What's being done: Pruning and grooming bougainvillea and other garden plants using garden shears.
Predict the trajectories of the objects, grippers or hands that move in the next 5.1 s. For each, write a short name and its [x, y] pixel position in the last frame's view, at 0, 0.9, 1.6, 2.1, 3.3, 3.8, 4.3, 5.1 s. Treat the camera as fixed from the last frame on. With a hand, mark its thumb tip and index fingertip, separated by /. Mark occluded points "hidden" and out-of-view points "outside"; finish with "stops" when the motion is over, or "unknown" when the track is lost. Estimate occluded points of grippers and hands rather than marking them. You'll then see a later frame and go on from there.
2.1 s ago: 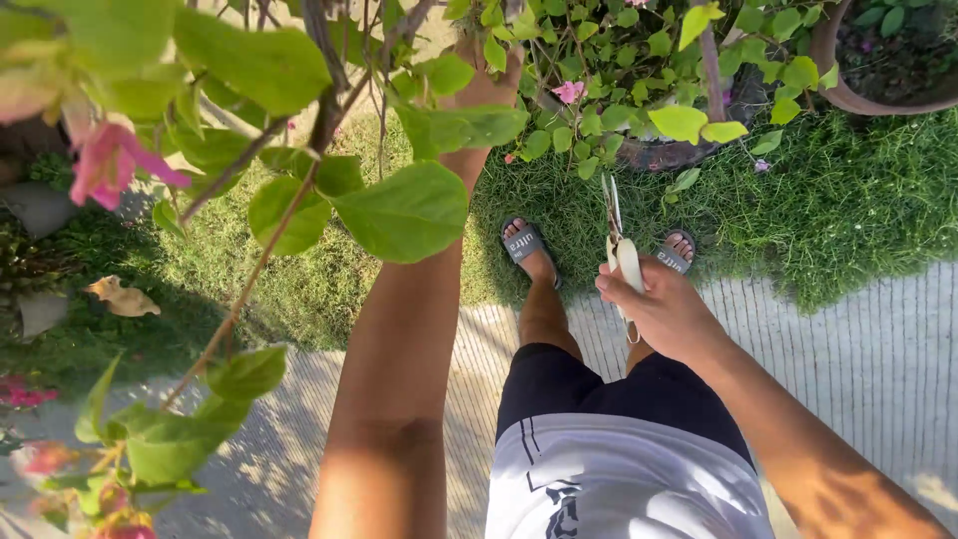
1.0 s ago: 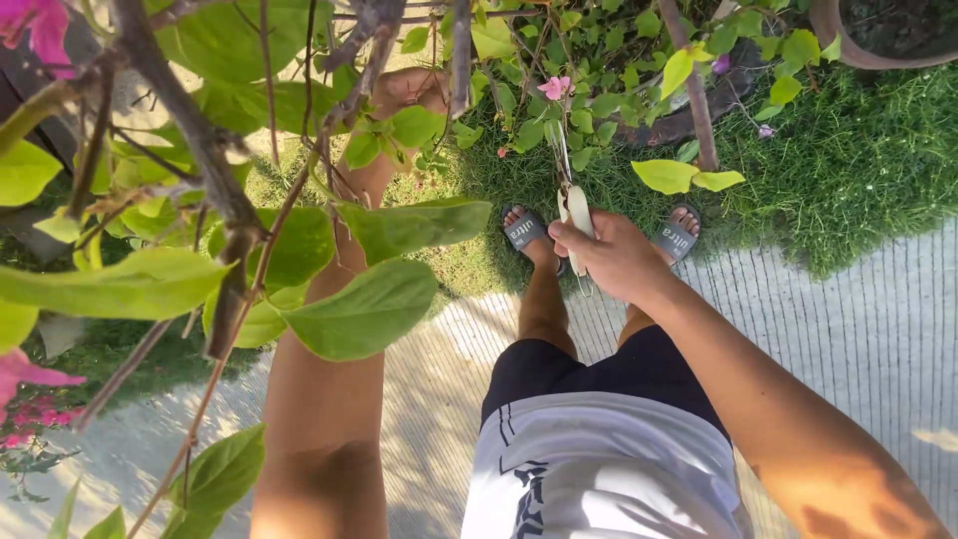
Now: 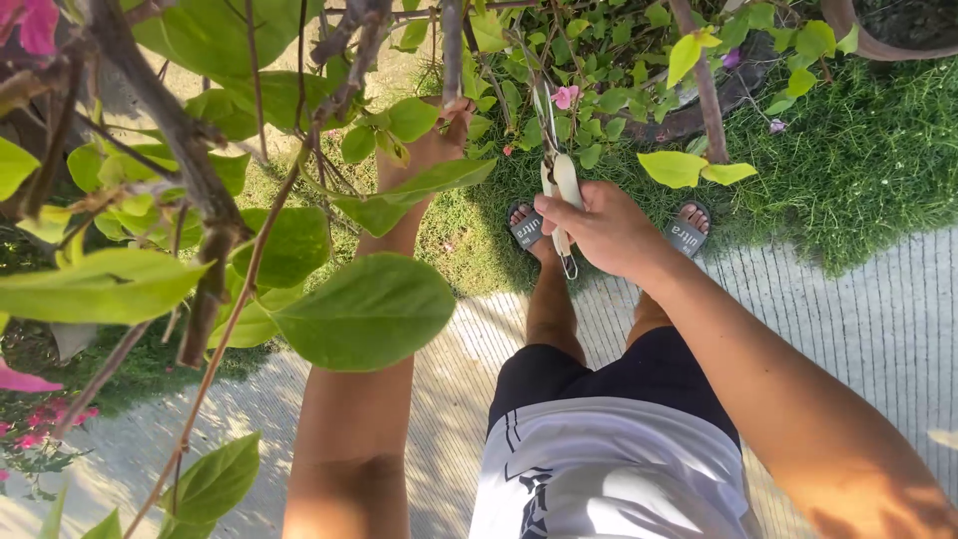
white-handled garden shears: [558, 177] [498, 109] [504, 103] [499, 105] [503, 102] [495, 102] [557, 205] [694, 225]
left hand: [464, 114]/[466, 106] [396, 118]/[406, 101] [346, 123]/[367, 105] [353, 114]/[346, 95] [381, 83]/[372, 49] [348, 121]/[342, 97] [463, 116]/[448, 97] [585, 41]/[567, 53]
right hand: [540, 203]/[545, 228] [479, 134]/[498, 147] [479, 114]/[495, 143] [481, 111]/[513, 97] [493, 119]/[506, 132] [484, 123]/[499, 113] [538, 224]/[549, 213] [671, 249]/[675, 229]

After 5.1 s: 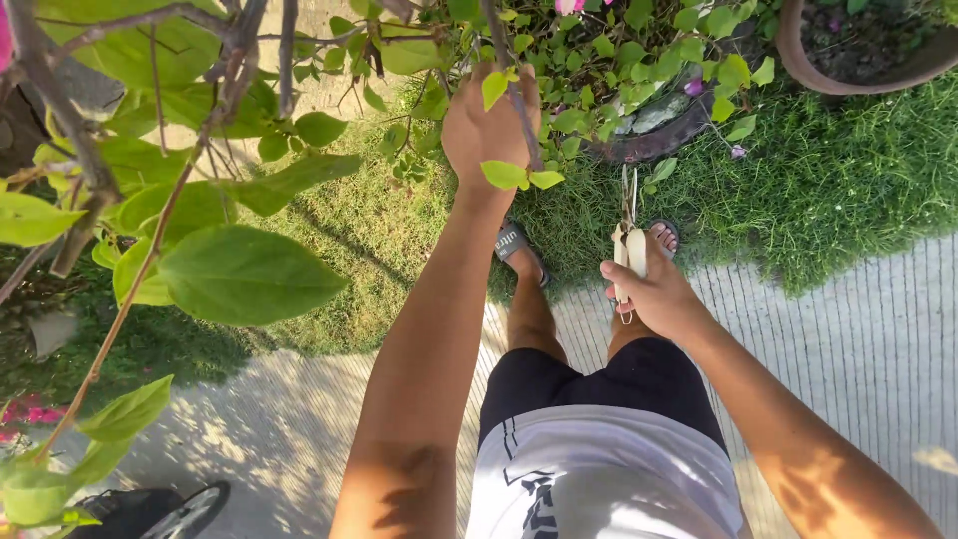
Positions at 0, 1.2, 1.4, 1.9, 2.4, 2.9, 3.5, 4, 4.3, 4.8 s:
white-handled garden shears: [629, 244] [624, 211] [624, 215] [618, 217] [625, 223] [597, 240] [837, 23] outside outside outside
left hand: [521, 76]/[506, 85] [542, 100]/[539, 110] [540, 103]/[538, 112] [543, 99]/[506, 71] [586, 217]/[589, 198] [579, 232]/[581, 217] outside outside outside outside
right hand: [606, 265]/[614, 247] [598, 230]/[608, 214] [599, 235]/[609, 220] [597, 246]/[606, 230] [598, 261]/[627, 231] [572, 280]/[577, 281] [803, 103]/[836, 104] outside outside outside

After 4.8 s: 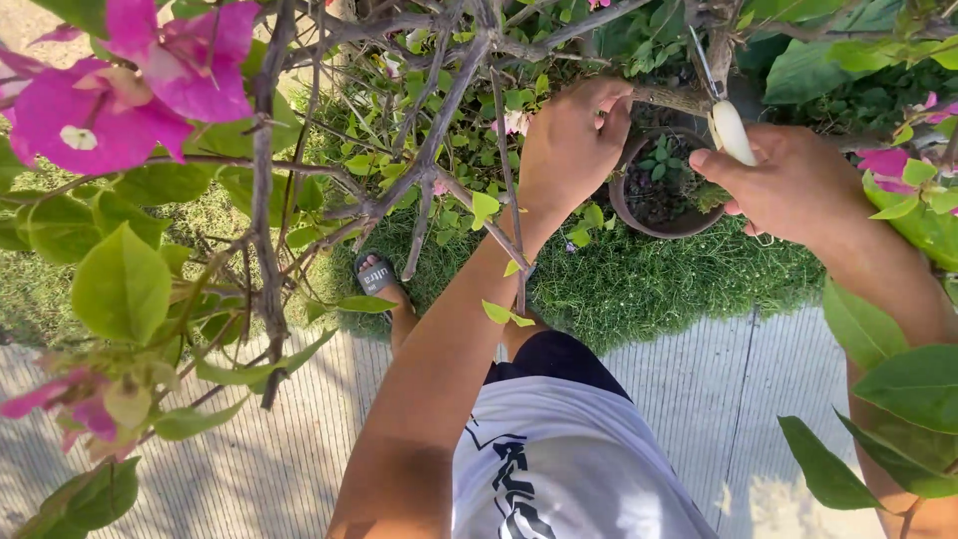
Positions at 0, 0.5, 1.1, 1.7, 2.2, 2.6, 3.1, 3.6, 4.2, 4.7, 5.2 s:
white-handled garden shears: [723, 117] [738, 96] [747, 93] [729, 101] [720, 116] [692, 114] [656, 154] [698, 109] [687, 106] [684, 107] [691, 114]
left hand: [623, 104]/[626, 87] [574, 129]/[575, 110] [548, 147]/[551, 134] [531, 179]/[546, 154] [534, 187]/[551, 163] [541, 183]/[552, 162] [564, 171]/[574, 154] [538, 183]/[550, 161] [523, 201]/[533, 179] [531, 214]/[537, 184] [506, 209]/[532, 199]
right hand: [694, 161]/[714, 174] [722, 150]/[763, 150] [724, 135]/[774, 159] [726, 131]/[763, 127] [715, 142]/[754, 142] [681, 140]/[714, 145] [624, 181]/[661, 165] [662, 135]/[729, 127] [661, 121]/[724, 120] [663, 127]/[719, 127] [671, 135]/[712, 145]

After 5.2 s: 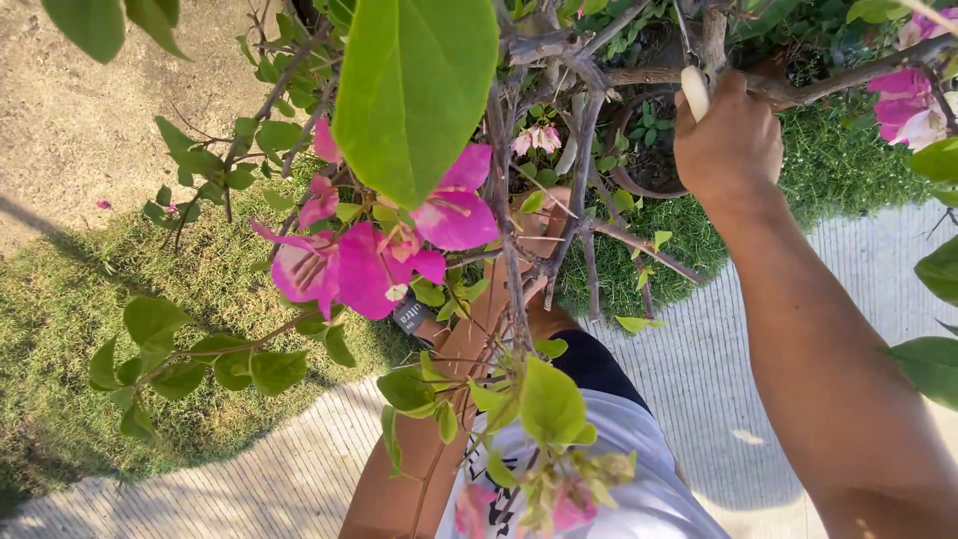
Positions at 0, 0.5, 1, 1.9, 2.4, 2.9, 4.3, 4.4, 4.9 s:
white-handled garden shears: [695, 81] [640, 201] [685, 133] [684, 106] [697, 95] [681, 122] [638, 249] [643, 252] [687, 258]
left hand: [541, 216]/[561, 199] [557, 219]/[562, 205] [561, 227]/[573, 214] [571, 230]/[580, 217] [579, 231]/[589, 219] [562, 231]/[574, 217] [587, 218]/[583, 216] [621, 197]/[628, 185] [716, 61]/[720, 11]
right hand: [681, 105]/[721, 103] [621, 207]/[612, 212] [680, 133]/[631, 142] [689, 87]/[633, 114] [681, 83]/[655, 123] [682, 107]/[630, 125] [627, 251]/[612, 255] [630, 255]/[615, 259] [673, 260]/[658, 268]

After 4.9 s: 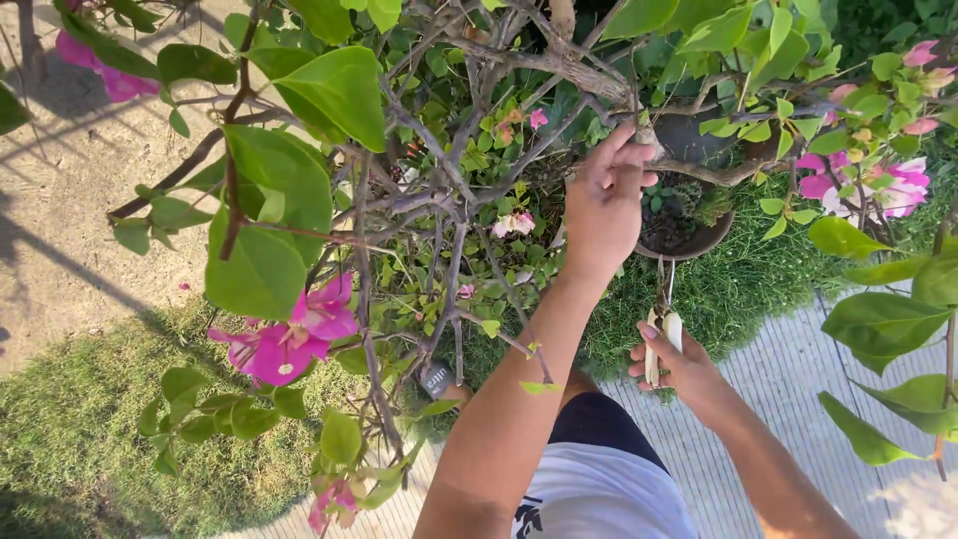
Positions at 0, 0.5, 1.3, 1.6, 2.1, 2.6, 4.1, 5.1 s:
white-handled garden shears: [663, 326] [658, 327] [637, 309] [649, 311] [637, 310] [604, 327] [600, 321] [608, 322]
left hand: [636, 164]/[633, 126] [698, 173]/[646, 115] [572, 223]/[577, 205] [509, 278]/[513, 263] [526, 306]/[532, 294] [503, 325]/[508, 312] [377, 405]/[387, 353] [378, 400]/[392, 349]
right hand: [646, 328]/[639, 336] [643, 323]/[635, 331] [626, 315]/[616, 318] [636, 318]/[626, 317] [626, 319]/[617, 314] [590, 339]/[588, 332] stops

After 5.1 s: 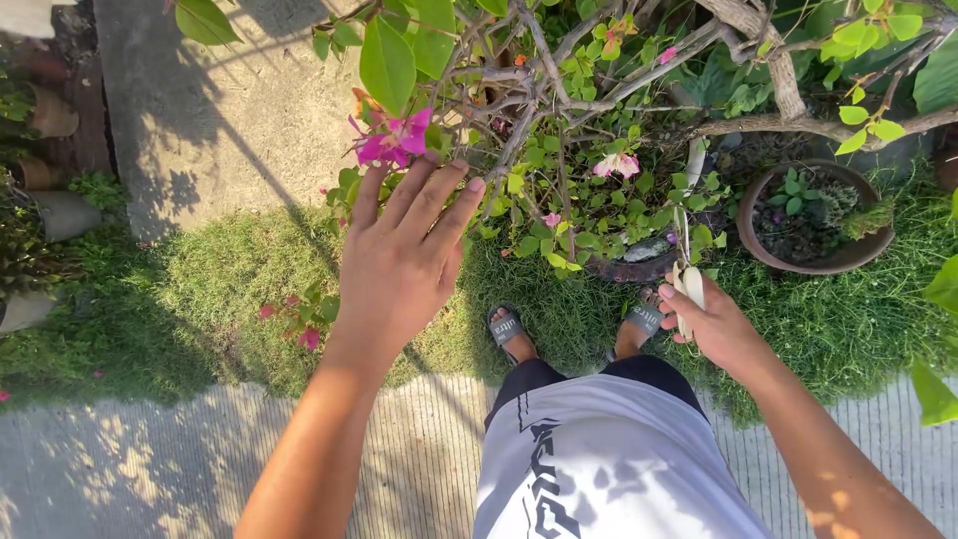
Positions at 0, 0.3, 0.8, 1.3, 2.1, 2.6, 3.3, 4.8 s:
white-handled garden shears: [687, 280] [689, 288] [686, 290] [687, 288] [661, 253] [635, 190] [619, 165] [614, 169]
left hand: [454, 231]/[476, 185] [473, 223]/[490, 174] [503, 238]/[510, 187] [595, 293]/[589, 283] [567, 235]/[590, 229] [560, 232]/[546, 233] [550, 234]/[538, 236] [553, 241]/[538, 239]
right hand: [668, 289]/[665, 286] [670, 295]/[668, 291] [667, 298]/[666, 294] [666, 298]/[663, 298] [646, 271]/[655, 250] [620, 218]/[647, 204] [605, 192]/[631, 185] [612, 189]/[640, 174]

